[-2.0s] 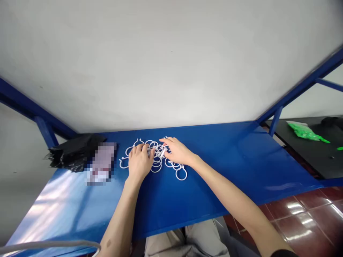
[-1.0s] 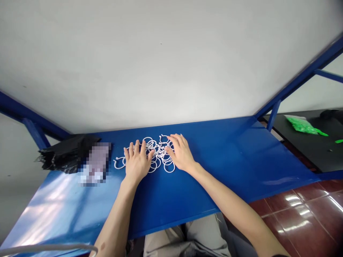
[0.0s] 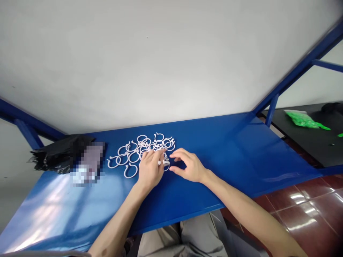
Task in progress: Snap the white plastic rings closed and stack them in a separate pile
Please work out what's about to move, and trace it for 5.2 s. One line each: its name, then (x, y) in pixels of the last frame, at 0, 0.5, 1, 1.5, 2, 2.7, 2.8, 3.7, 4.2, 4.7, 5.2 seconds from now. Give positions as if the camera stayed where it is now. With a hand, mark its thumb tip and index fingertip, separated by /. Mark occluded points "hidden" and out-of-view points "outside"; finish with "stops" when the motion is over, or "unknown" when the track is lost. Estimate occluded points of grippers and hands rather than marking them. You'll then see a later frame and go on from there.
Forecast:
white plastic ring: (162, 163) (172, 156) (171, 166) (172, 169) (207, 143) (206, 153) stops
white plastic ring: hidden hidden hidden hidden hidden (172, 145) (172, 145) (175, 159) (175, 160) (173, 155) (171, 156)
left hand: (162, 155)/(166, 151) (170, 159)/(170, 152) (170, 160)/(173, 158) (172, 160)/(174, 158) (167, 155)/(168, 150) (167, 154)/(167, 150) (166, 154)/(166, 151) (177, 164)/(172, 156) (178, 166)/(175, 162) (173, 159)/(171, 159) (168, 158)/(170, 155)
right hand: (171, 169)/(171, 158) (175, 159)/(175, 157) (175, 161)/(175, 163) (175, 159)/(173, 162) (201, 134)/(201, 130) (174, 152)/(175, 149) (173, 154)/(175, 151) (175, 153)/(171, 151) (175, 153)/(168, 152) (177, 151)/(172, 151) (177, 151)/(173, 150)

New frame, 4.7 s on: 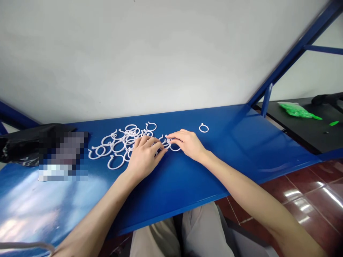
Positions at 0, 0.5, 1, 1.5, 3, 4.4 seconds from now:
white plastic ring: (166, 143) (163, 144) (164, 142) (163, 144) (204, 129) (204, 129)
white plastic ring: (175, 146) (172, 144) (165, 146) (165, 146) (165, 143) (168, 139)
left hand: (166, 149)/(164, 149) (161, 147)/(163, 144) (162, 141)/(163, 141) (161, 143)/(162, 146) (160, 147)/(162, 142) (154, 148)/(164, 140)
right hand: (171, 140)/(165, 139) (171, 138)/(166, 137) (168, 143)/(167, 141) (167, 143)/(167, 146) (165, 154)/(167, 151) (174, 139)/(174, 138)

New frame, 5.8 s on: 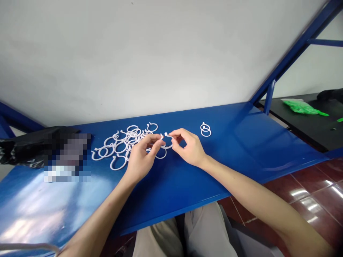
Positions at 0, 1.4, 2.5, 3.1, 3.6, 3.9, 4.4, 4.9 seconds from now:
white plastic ring: (166, 141) (205, 122) (203, 126) (203, 126) (203, 126) (203, 126) (203, 126) hidden
white plastic ring: (161, 152) (165, 143) (169, 143) (202, 126) (200, 126) (200, 126) (200, 126) hidden
white plastic ring: hidden hidden hidden (152, 144) (165, 143) (165, 145) (164, 149) (193, 124)
left hand: (162, 140)/(161, 139) (165, 148)/(165, 151) (162, 142)/(165, 143) (153, 145)/(153, 147) (166, 148)/(163, 150) (160, 140)/(161, 142) (161, 145)/(163, 150) (146, 141)/(148, 136)
right hand: (173, 140)/(169, 137) (201, 118)/(200, 117) (172, 140)/(166, 139) (193, 123)/(192, 119) (168, 143)/(166, 139) (168, 144)/(166, 141) (168, 148)/(163, 149) (194, 121)/(191, 119)

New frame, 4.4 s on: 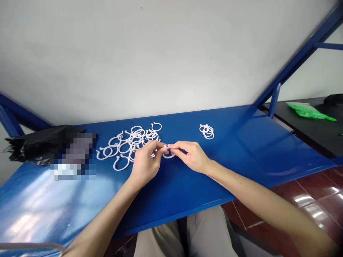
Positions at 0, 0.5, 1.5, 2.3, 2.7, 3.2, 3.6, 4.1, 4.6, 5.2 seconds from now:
white plastic ring: (168, 151) (196, 127) (199, 129) stops
white plastic ring: hidden hidden (160, 138) (169, 142) (168, 145) (169, 143) (174, 141) (209, 125) (206, 128) (206, 128)
white plastic ring: hidden hidden hidden (172, 150) (168, 153) (166, 150) (175, 149) (167, 143) (168, 145) (167, 151)
left hand: (164, 146)/(166, 151) (150, 142)/(151, 137) (156, 142)/(157, 142) (163, 141)/(164, 140) (165, 143)/(165, 146) (171, 148)/(162, 150) (171, 154)/(174, 155) (165, 148)/(166, 151) (165, 143)/(163, 141) (165, 150)/(162, 153)
right hand: (171, 150)/(166, 151) (198, 123)/(194, 121) (173, 141)/(171, 137) (173, 142)/(171, 138) (171, 146)/(168, 146) (171, 142)/(169, 142) (174, 138)/(172, 139) (207, 120)/(204, 117) (172, 145)/(170, 141) (171, 153)/(164, 154)

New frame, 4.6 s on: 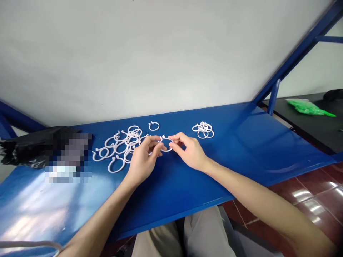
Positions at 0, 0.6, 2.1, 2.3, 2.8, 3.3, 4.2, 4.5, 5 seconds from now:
white plastic ring: (166, 144) (165, 151) hidden hidden hidden hidden hidden hidden hidden
white plastic ring: (154, 126) (154, 126) (170, 139) (170, 142) (173, 144) (206, 128) hidden hidden hidden
white plastic ring: hidden hidden hidden hidden hidden (155, 149) (168, 143) (168, 147) (192, 133)
left hand: (163, 143)/(161, 141) (163, 149)/(159, 153) (168, 142)/(164, 135) (165, 140)/(167, 139) (164, 143)/(168, 142) (151, 144)/(151, 145) (165, 141)/(164, 143) (164, 144)/(165, 148) (158, 145)/(166, 141)
right hand: (170, 144)/(167, 141) (169, 153)/(162, 154) (175, 138)/(175, 135) (173, 141)/(174, 141) (174, 141)/(172, 142) (206, 124)/(202, 125) (173, 143)/(169, 140) (174, 148)/(166, 142) (193, 129)/(189, 130)

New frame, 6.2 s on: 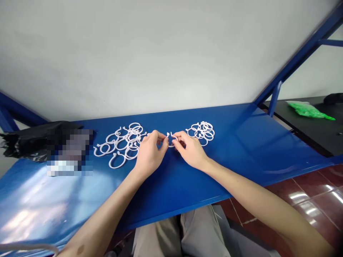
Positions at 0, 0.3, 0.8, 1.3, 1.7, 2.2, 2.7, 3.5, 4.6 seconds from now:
white plastic ring: (169, 141) (172, 142) (186, 135) (200, 132) hidden hidden hidden hidden hidden
white plastic ring: hidden hidden hidden (155, 154) (165, 148) (172, 146) (180, 138) (196, 134) hidden
white plastic ring: hidden hidden hidden hidden hidden hidden hidden (132, 133) (167, 136)
left hand: (166, 139)/(165, 140) (167, 141)/(170, 141) (155, 144)/(165, 140) (156, 148)/(155, 150) (161, 143)/(159, 145) (169, 143)/(169, 142) (160, 138)/(164, 135) (135, 128)/(136, 129) (167, 146)/(167, 148)
right hand: (173, 141)/(170, 138) (175, 142)/(168, 136) (188, 131)/(184, 129) (199, 129)/(198, 131) (190, 128)/(189, 129) (173, 142)/(172, 144) (182, 134)/(177, 133) (191, 127)/(189, 126) (170, 139)/(173, 143)

